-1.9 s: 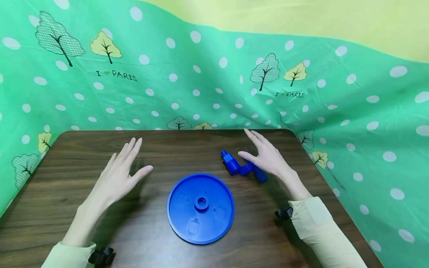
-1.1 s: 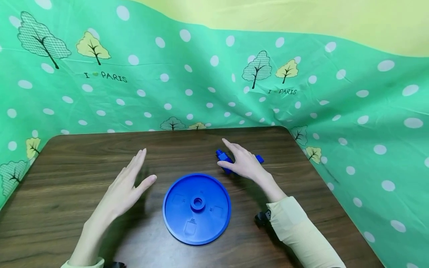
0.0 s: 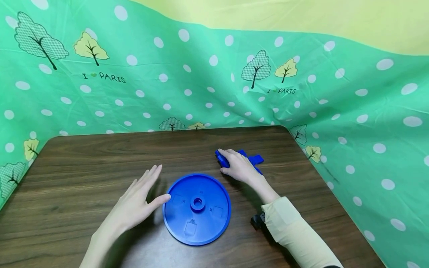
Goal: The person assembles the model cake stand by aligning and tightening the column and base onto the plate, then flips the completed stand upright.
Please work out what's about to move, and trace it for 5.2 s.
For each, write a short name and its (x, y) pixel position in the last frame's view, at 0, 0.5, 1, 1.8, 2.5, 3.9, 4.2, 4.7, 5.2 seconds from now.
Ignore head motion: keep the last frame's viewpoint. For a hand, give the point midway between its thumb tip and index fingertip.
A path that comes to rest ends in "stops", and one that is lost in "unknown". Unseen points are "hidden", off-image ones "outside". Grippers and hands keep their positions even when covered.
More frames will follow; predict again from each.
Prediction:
blue cylindrical column: (223, 159) (224, 158) (225, 157) (229, 162) (227, 165) (210, 178) (207, 182) (201, 191) (199, 196)
left hand: (171, 181) (176, 194) (177, 202) (175, 208) stops
right hand: (226, 159) (228, 156) (229, 155) (232, 159) (231, 164) (214, 174) (210, 179) (204, 187) (199, 193)

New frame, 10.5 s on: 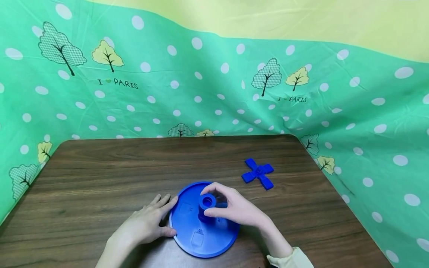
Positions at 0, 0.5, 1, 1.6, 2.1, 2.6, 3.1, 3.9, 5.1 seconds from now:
right hand: (209, 203) (208, 201) (209, 204) (208, 202) (208, 201) (209, 203) (207, 201) (209, 203) (243, 172)

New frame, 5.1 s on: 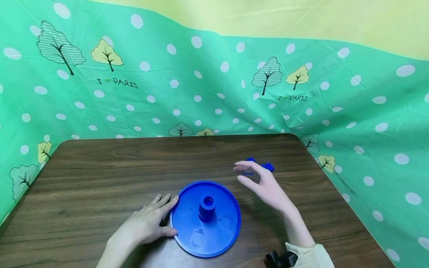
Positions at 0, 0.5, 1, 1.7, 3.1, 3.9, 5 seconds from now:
blue cross-shaped base: (258, 169) (258, 169) (258, 169) (258, 172) (262, 164) (244, 174) (213, 205)
right hand: (244, 172) (262, 166) (267, 167) (269, 178) (271, 157) (250, 164) (206, 201)

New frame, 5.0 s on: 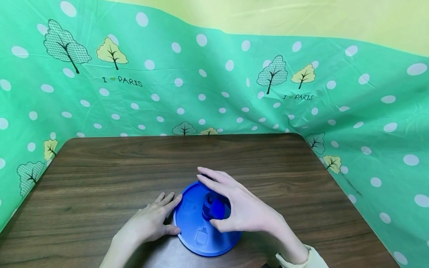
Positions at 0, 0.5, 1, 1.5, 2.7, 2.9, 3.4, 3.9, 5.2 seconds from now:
blue cross-shaped base: (217, 205) (214, 201) (213, 201) (212, 199) stops
right hand: (209, 200) (203, 209) (199, 208) (207, 202) (232, 198) (235, 199) (220, 194) (220, 200) (225, 195)

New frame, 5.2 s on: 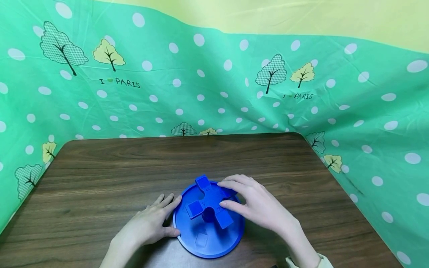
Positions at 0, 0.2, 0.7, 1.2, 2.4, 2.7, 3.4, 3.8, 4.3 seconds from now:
right hand: (225, 196) (225, 196) (231, 201) (223, 197) (222, 198) (226, 195) (222, 196) (223, 199) (224, 207)

